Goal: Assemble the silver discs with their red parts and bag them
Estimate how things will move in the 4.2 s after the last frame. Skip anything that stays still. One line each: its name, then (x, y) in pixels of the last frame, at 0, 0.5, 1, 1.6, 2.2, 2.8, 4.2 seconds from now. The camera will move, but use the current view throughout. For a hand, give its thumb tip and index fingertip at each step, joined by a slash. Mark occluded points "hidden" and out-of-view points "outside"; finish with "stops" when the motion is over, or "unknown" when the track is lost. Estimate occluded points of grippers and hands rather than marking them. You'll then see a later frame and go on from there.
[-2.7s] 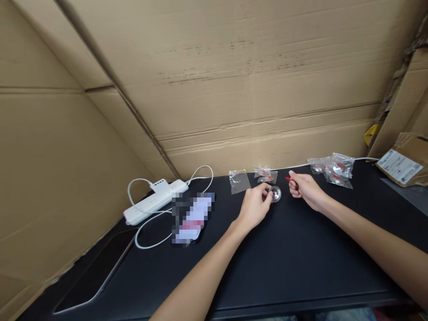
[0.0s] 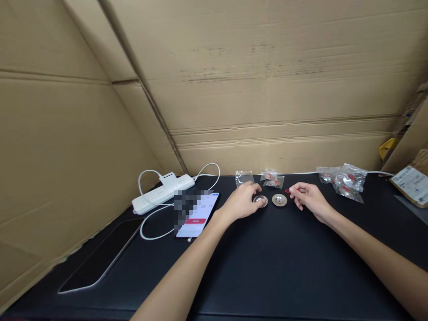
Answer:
silver metal disc: (261, 201) (265, 196) (276, 193) (279, 195) (282, 197) stops
left hand: (264, 199)/(263, 192) (267, 197)/(265, 198) (273, 190)/(277, 190) (280, 192)/(281, 190) (284, 199)/(282, 193) (282, 196)/(280, 193) (280, 196)/(279, 196)
right hand: (289, 188)/(291, 193) (287, 195)/(284, 194) (285, 195)/(281, 194) (285, 196)/(281, 195) (286, 197)/(282, 198) (282, 197)/(284, 195) (281, 204)/(282, 193)

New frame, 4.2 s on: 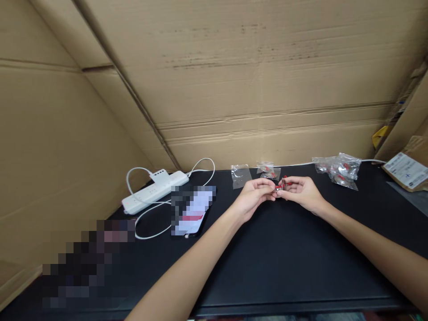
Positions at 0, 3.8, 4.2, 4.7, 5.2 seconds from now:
silver metal disc: (279, 190) (274, 199) (272, 196) (261, 191) hidden
small red part: (278, 187) (274, 198) (271, 196) (261, 196) hidden
small red part: (284, 177) (284, 177) (284, 177) (284, 177) (286, 187)
left hand: (277, 187)/(276, 188) (259, 153)/(257, 153) (270, 195)/(272, 197) (256, 189)/(256, 191) (274, 192)/(272, 195)
right hand: (278, 195)/(279, 185) (270, 210)/(272, 198) (271, 204)/(273, 196) (279, 199)/(277, 195) (279, 192)/(281, 193)

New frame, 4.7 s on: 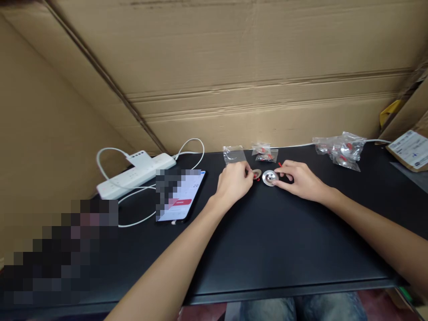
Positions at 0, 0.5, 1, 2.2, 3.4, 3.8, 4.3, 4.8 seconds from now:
silver metal disc: (270, 177) (274, 178) (273, 169) stops
small red part: (280, 165) (286, 168) (285, 166) (278, 171) (282, 172) (284, 168) (276, 170) (272, 170)
left hand: (251, 172)/(251, 174) (271, 174)/(268, 178) (276, 169)/(273, 169) (276, 171)/(277, 169) (280, 178)/(285, 172) (280, 174)/(281, 166) (275, 173)/(281, 170) (274, 172)/(273, 172)
right hand: (276, 182)/(274, 178) (277, 174)/(279, 176) (281, 161)/(281, 169) (278, 172)/(272, 171) (282, 174)/(277, 176) (281, 171)/(276, 171) (280, 171)/(276, 173) (279, 174)/(274, 175)

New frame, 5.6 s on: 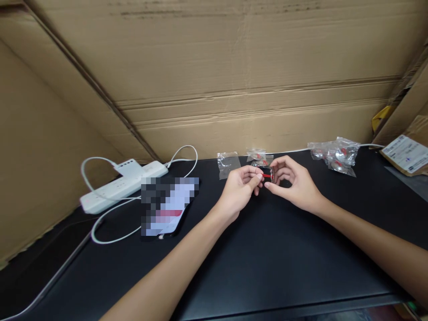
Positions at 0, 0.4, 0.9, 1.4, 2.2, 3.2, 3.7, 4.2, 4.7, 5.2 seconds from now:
silver metal disc: hidden hidden (251, 179) (249, 174) (267, 182) hidden hidden (262, 175) (271, 176) (268, 175)
silver metal disc: (272, 176) (275, 179) (283, 174) (282, 175) (271, 180) hidden hidden (263, 173) (271, 174) (268, 173)
small red part: hidden hidden (248, 180) (247, 173) hidden hidden hidden hidden hidden (266, 179)
small red part: (266, 177) (268, 180) (283, 177) (281, 179) hidden hidden hidden hidden hidden hidden
left hand: (266, 175)/(264, 176) (268, 177)/(268, 179) (252, 180)/(247, 185) (251, 175)/(250, 177) (267, 174)/(277, 186) (271, 177)/(278, 176) (272, 177)/(276, 175) (260, 169)/(263, 167) (265, 171)/(270, 170) (264, 168)/(270, 174)
right hand: (266, 188)/(271, 170) (271, 181)/(277, 179) (280, 172)/(276, 169) (276, 174)/(272, 169) (271, 175)/(264, 166) (271, 182)/(257, 169) (270, 184)/(261, 160) (270, 183)/(261, 171) (271, 181)/(264, 170) (271, 182)/(263, 177)

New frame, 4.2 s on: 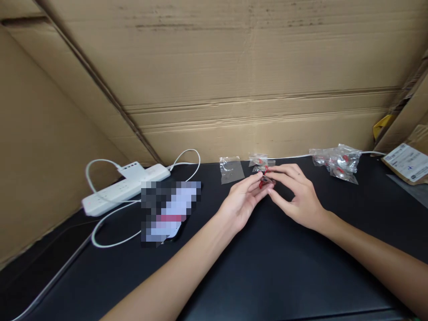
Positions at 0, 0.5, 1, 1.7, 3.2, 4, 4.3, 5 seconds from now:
silver metal disc: (265, 181) (273, 182) (270, 181) (266, 178) (269, 175) (268, 185) (269, 187) (270, 188)
silver metal disc: (265, 178) (274, 180) (271, 179) (267, 176) (269, 174) (269, 184) (270, 187) (271, 187)
small clear plastic bag: (231, 169) (231, 169) (231, 169) (231, 169) (249, 185) (255, 198) (258, 207) (264, 203)
left hand: (263, 174)/(266, 173) (268, 176)/(272, 176) (267, 173)/(273, 179) (262, 171)/(275, 176) (249, 180)/(247, 179) (265, 191)/(265, 185) (268, 195)/(267, 195) (277, 193)/(276, 184)
right hand: (272, 189)/(264, 177) (273, 187)/(267, 175) (274, 187)/(266, 183) (273, 184)/(269, 176) (276, 181)/(273, 174) (274, 190)/(269, 187) (276, 192)/(271, 189) (276, 188)/(276, 184)

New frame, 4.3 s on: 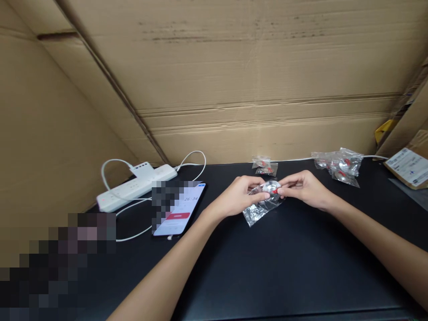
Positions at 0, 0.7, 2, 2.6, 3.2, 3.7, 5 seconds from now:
silver metal disc: (272, 188) (273, 189) (274, 193) (276, 195) (276, 198) (275, 198) (281, 205)
silver metal disc: (272, 187) (274, 188) (275, 192) (276, 194) (276, 197) (275, 197) (281, 204)
small red part: (275, 192) (276, 191) (271, 193) (276, 195) (275, 197) (275, 198) (283, 207)
small clear plastic bag: (261, 205) (267, 202) (272, 190) (275, 191) (275, 192) (275, 193) (280, 201)
left hand: (270, 195)/(270, 196) (279, 193)/(278, 185) (270, 180)/(267, 173) (267, 176)/(267, 174) (267, 177)/(269, 175) (269, 179)/(267, 176) (274, 189)/(272, 197)
right hand: (278, 193)/(273, 190) (278, 189)/(279, 185) (279, 184)/(279, 186) (284, 175)/(284, 173) (285, 175)/(281, 173) (282, 176)/(278, 175) (276, 190)/(277, 190)

